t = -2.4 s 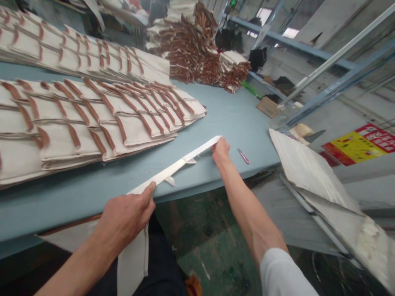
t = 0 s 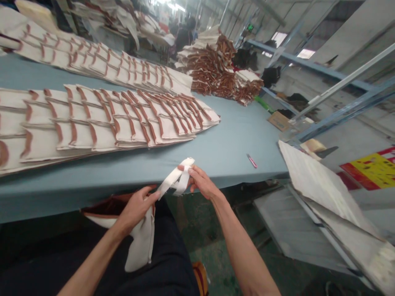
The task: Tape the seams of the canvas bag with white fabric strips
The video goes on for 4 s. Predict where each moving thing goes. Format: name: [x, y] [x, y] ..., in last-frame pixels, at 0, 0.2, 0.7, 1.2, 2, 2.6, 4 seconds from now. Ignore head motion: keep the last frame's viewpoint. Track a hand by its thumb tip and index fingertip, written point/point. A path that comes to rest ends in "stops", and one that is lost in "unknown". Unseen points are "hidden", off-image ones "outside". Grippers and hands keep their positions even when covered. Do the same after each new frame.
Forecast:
cream canvas bag with brown lining: [141, 233] [140, 234] [140, 234] [143, 231] [138, 244] [139, 249] outside
white fabric strip: [183, 181] [184, 181] [185, 178] [176, 177] [187, 176] [171, 187] [92, 272]
white fabric strip: [173, 179] [172, 179] [175, 168] [173, 164] [168, 163] [164, 167] [164, 167]
right hand: [184, 169]/[180, 171] [185, 168]/[180, 170] [188, 173]/[183, 177] [185, 166]/[176, 170] [199, 164]/[199, 170] [179, 174]/[179, 185] [157, 233]/[160, 233]

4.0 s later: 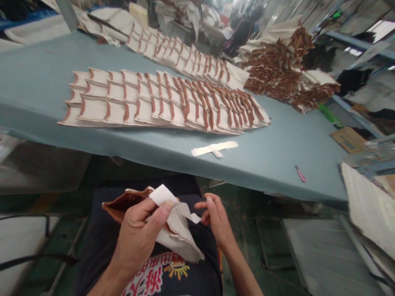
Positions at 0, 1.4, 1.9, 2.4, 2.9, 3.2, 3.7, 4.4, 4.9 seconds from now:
cream canvas bag with brown lining: [167, 226] [148, 223] [145, 216] [147, 221] [144, 225] [145, 227] [147, 227] [146, 235] [146, 233]
white fabric strip: [168, 200] [164, 207] [164, 223] [164, 219] [159, 216] [154, 216] [159, 220] [159, 244] [158, 231]
left hand: [175, 203]/[179, 206] [156, 219]/[146, 226] [148, 221]/[159, 220] [154, 222]/[166, 229] [149, 220]/[163, 222] [149, 219]/[156, 223] [147, 221]/[152, 232] [146, 228]/[140, 247] [139, 218]/[140, 235]
right hand: [208, 195]/[206, 198] [164, 204]/[164, 209] [160, 217]/[163, 226] [161, 215]/[164, 219] [161, 211]/[162, 216] [156, 211]/[155, 217] [150, 217]/[158, 219] [138, 226]/[159, 228] [151, 210]/[162, 220]

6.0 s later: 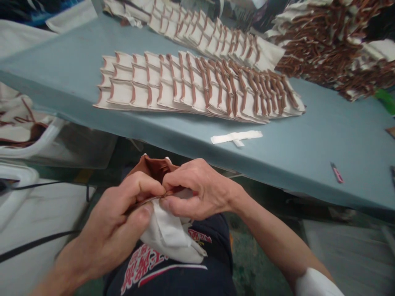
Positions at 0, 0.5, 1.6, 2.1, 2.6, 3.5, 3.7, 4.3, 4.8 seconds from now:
cream canvas bag with brown lining: [165, 214] [174, 222] [165, 216] [171, 204] [165, 207] [177, 212] [176, 215] [190, 190] [177, 195]
white fabric strip: [170, 226] [174, 236] [176, 241] [193, 250] [188, 247] [168, 245] [160, 244] [167, 223] [154, 232]
left hand: [147, 197]/[162, 201] [150, 212]/[166, 215] [160, 213]/[144, 222] [176, 227]/[150, 242] unknown
right hand: [163, 202]/[176, 203] [154, 198]/[172, 213] [170, 221]/[177, 222] [172, 228]/[188, 228] [178, 243]/[187, 228] [191, 197]/[196, 183] [199, 192]/[200, 186] [212, 180]/[203, 187] [179, 206]/[195, 195]

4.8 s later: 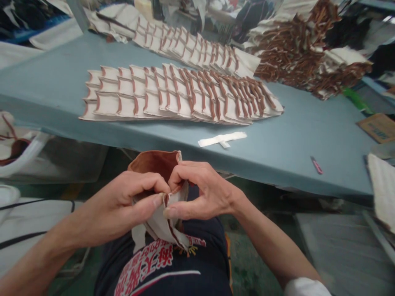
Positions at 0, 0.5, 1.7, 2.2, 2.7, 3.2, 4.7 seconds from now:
cream canvas bag with brown lining: [162, 199] [157, 205] [151, 210] [153, 204] [152, 207] [157, 210] [152, 212]
white fabric strip: [139, 236] [130, 233] [125, 238] [128, 231] [121, 242] hidden hidden
left hand: [159, 194]/[159, 213] [157, 191]/[157, 210] [148, 204]/[153, 213] [145, 196]/[145, 209] [143, 195]/[144, 207] [145, 205]/[155, 201] [149, 206]/[145, 230]
right hand: [163, 208]/[179, 197] [166, 201]/[172, 198] [151, 206]/[159, 205] [156, 199]/[158, 199] [163, 203]/[165, 203] [158, 205]/[155, 206] [157, 208]/[160, 216]

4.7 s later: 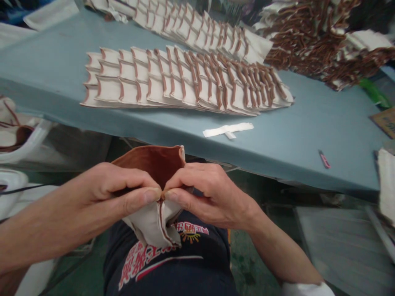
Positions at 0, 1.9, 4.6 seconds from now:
cream canvas bag with brown lining: [157, 197] [161, 207] [168, 190]
right hand: [163, 194]/[165, 202] [150, 203]/[177, 208] [184, 176]/[190, 178]

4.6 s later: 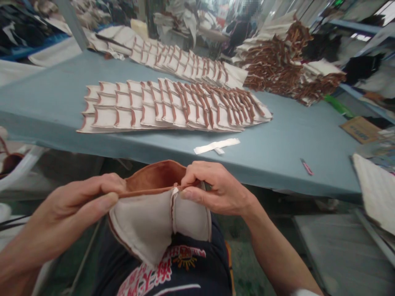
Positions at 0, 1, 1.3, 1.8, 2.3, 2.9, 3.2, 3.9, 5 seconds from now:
cream canvas bag with brown lining: [160, 212] [172, 218] [167, 219] [159, 224] [152, 232] [155, 221] [160, 221] [160, 219] [156, 218]
left hand: [114, 192]/[123, 203] [162, 200]/[171, 205] [160, 201]/[162, 210] [155, 210]/[154, 223] [151, 209]/[145, 217] [148, 214]/[151, 223] [153, 210]/[152, 223] [160, 221]/[147, 233] [144, 217]/[152, 221]
right hand: [175, 197]/[181, 198] [166, 202]/[179, 204] [162, 210]/[174, 206] [166, 209]/[169, 213] [158, 209]/[159, 211] [156, 205]/[158, 206] [159, 207]/[160, 208] [165, 205]/[165, 210] [158, 213]/[159, 216]

